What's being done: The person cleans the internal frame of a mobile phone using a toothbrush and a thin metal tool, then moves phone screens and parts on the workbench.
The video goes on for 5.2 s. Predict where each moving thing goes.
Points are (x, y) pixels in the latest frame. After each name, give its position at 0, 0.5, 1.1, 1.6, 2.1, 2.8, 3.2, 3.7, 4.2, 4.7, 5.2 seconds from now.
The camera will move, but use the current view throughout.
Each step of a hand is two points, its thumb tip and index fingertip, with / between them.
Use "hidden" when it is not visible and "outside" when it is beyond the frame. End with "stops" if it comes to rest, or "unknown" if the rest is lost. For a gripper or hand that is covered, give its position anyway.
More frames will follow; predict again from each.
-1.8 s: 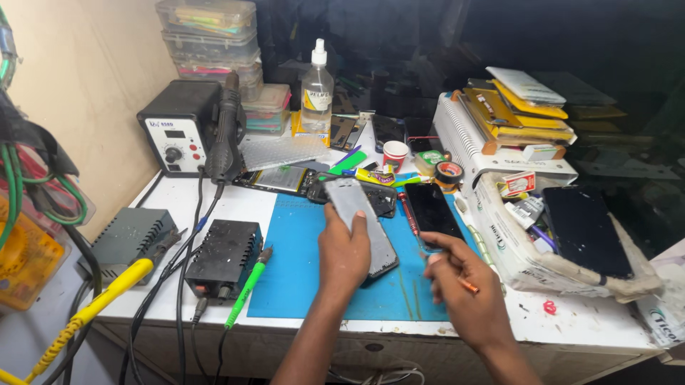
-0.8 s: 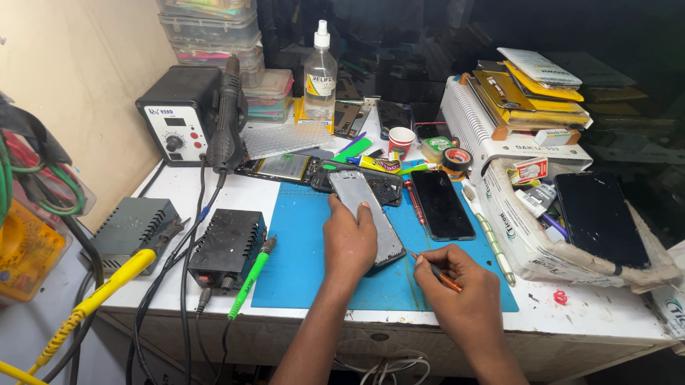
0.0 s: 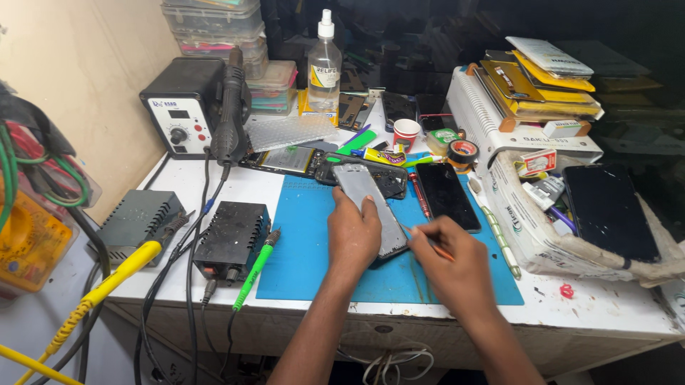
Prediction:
thin metal tool with orange handle: (431, 244) (430, 238) (437, 226) (439, 257) (439, 257) (431, 255) (437, 256) (435, 255) (438, 253) (418, 223) (456, 269)
left hand: (369, 199)/(340, 190) (370, 199)/(344, 191) (370, 198)/(343, 188) (369, 198)/(347, 193) (370, 198)/(350, 192) (370, 200)/(341, 192) (370, 200)/(342, 192) (369, 198)/(345, 192) (370, 199)/(346, 193) (370, 200)/(340, 191) (372, 199)/(362, 190)
right hand: (415, 236)/(419, 239) (413, 229)/(416, 232) (418, 218)/(421, 229) (421, 247)/(418, 238) (420, 253)/(424, 245) (413, 248)/(416, 241) (415, 248)/(422, 244) (415, 246)/(421, 242) (418, 246)/(424, 242) (401, 218)/(406, 213) (432, 261)/(439, 261)

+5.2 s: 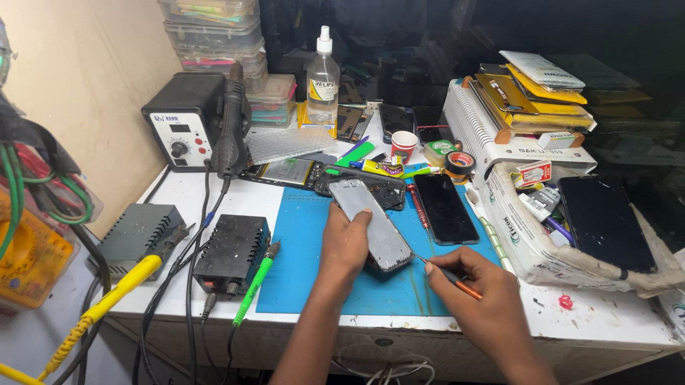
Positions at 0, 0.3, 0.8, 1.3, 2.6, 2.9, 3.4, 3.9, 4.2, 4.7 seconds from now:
gray phone frame: (371, 226) (377, 231) (375, 234) (373, 236) (376, 239) (387, 250) stops
thin metal tool with orange handle: (451, 277) (454, 283) (452, 282) (452, 284) (413, 243) (450, 282) (440, 277) (438, 269) (436, 268) (426, 265)
left hand: (367, 208)/(357, 199) (373, 217)/(359, 208) (370, 216)/(330, 189) (367, 217)/(333, 191) (367, 219)/(334, 195) (372, 224)/(342, 202) (372, 225)/(349, 206) (373, 226)/(351, 208) stops
right hand: (427, 269)/(434, 269) (435, 280)/(436, 277) (432, 277)/(435, 275) (432, 278)/(435, 273) (397, 242)/(400, 234) (430, 278)/(431, 267) (419, 272)/(423, 266) (415, 262)/(421, 260) (416, 261)/(418, 261) (407, 258)/(412, 256)

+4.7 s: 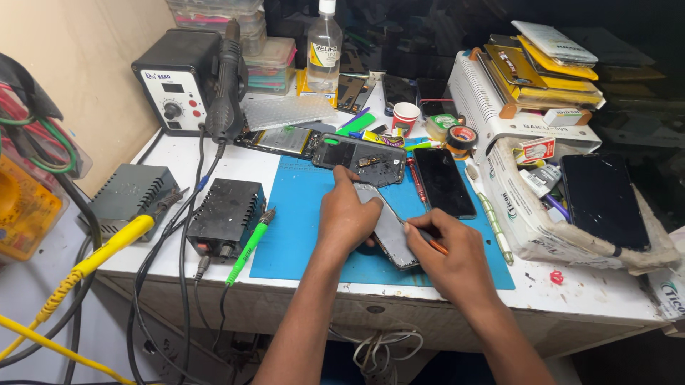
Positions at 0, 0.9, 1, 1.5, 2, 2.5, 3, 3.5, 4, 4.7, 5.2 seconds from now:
thin metal tool with orange handle: (426, 236) (439, 239) (439, 238) (441, 241) (436, 236) (439, 235) (434, 216) (432, 213) (452, 245) (440, 247) (448, 245)
right hand: (408, 229)/(412, 227) (419, 233)/(419, 231) (419, 232)/(418, 231) (417, 233)/(417, 229) (416, 229)/(419, 229) (418, 228)/(421, 228) (413, 213)/(414, 215) (412, 212)/(413, 214) (430, 238)/(430, 236) (420, 237)/(425, 237) (423, 235)/(427, 231)

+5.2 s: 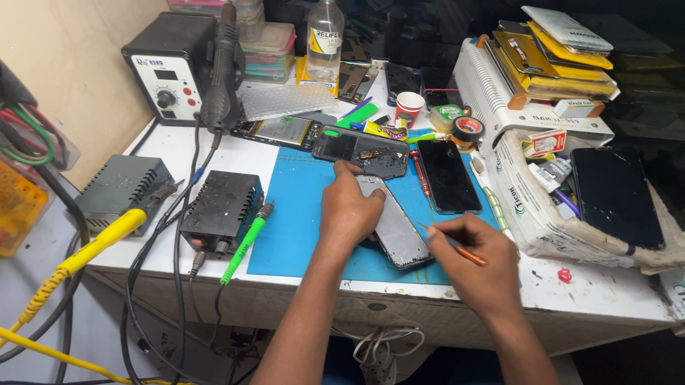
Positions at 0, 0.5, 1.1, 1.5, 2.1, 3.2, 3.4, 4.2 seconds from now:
thin metal tool with orange handle: (454, 245) (450, 241) (452, 241) (438, 228) (437, 229) (444, 231) (437, 219) (460, 239)
right hand: (428, 234)/(431, 230) (426, 231)/(429, 232) (429, 233)/(431, 234) (416, 221)/(419, 223) (416, 220)/(419, 225) (424, 227)/(424, 230) (417, 215)/(415, 216) (438, 233)/(438, 229)

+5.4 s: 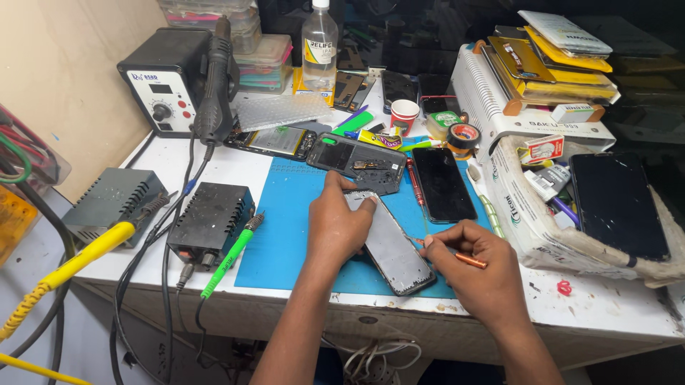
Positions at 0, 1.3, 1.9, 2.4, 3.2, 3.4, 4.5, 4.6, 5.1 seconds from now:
thin metal tool with orange handle: (451, 252) (446, 258) (506, 222) (487, 197) (508, 287) (521, 304) (442, 206) (465, 200) (481, 253)
white and green toothbrush: (489, 211) (489, 211) (485, 197) (462, 171) (469, 261) (474, 272) (410, 185) (437, 181) (473, 202)
right hand: (431, 242)/(430, 244) (425, 248)/(433, 251) (488, 218)/(491, 205) (475, 192)/(478, 176) (500, 290)/(504, 278) (502, 298)/(510, 290) (425, 195)/(436, 191) (449, 190)/(457, 184) (460, 230)/(445, 217)

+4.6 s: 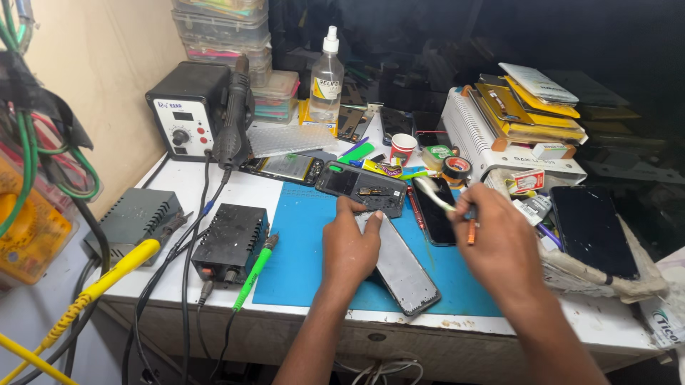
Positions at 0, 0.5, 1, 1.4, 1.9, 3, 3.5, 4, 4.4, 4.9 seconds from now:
thin metal tool with orange handle: (472, 225) (487, 273) (468, 285) (454, 267) (472, 282) (466, 261) (452, 246) (447, 240) (465, 280) (467, 284)
white and green toothbrush: (447, 207) (481, 226) stops
right hand: (457, 216)/(465, 210) (468, 251)/(453, 240) (445, 281)/(445, 278) (433, 266)/(435, 265) (446, 278)/(451, 282) (448, 267)/(445, 260) (438, 253)/(434, 248) (432, 247)/(428, 243) (441, 271)/(445, 263) (447, 275)/(450, 273)

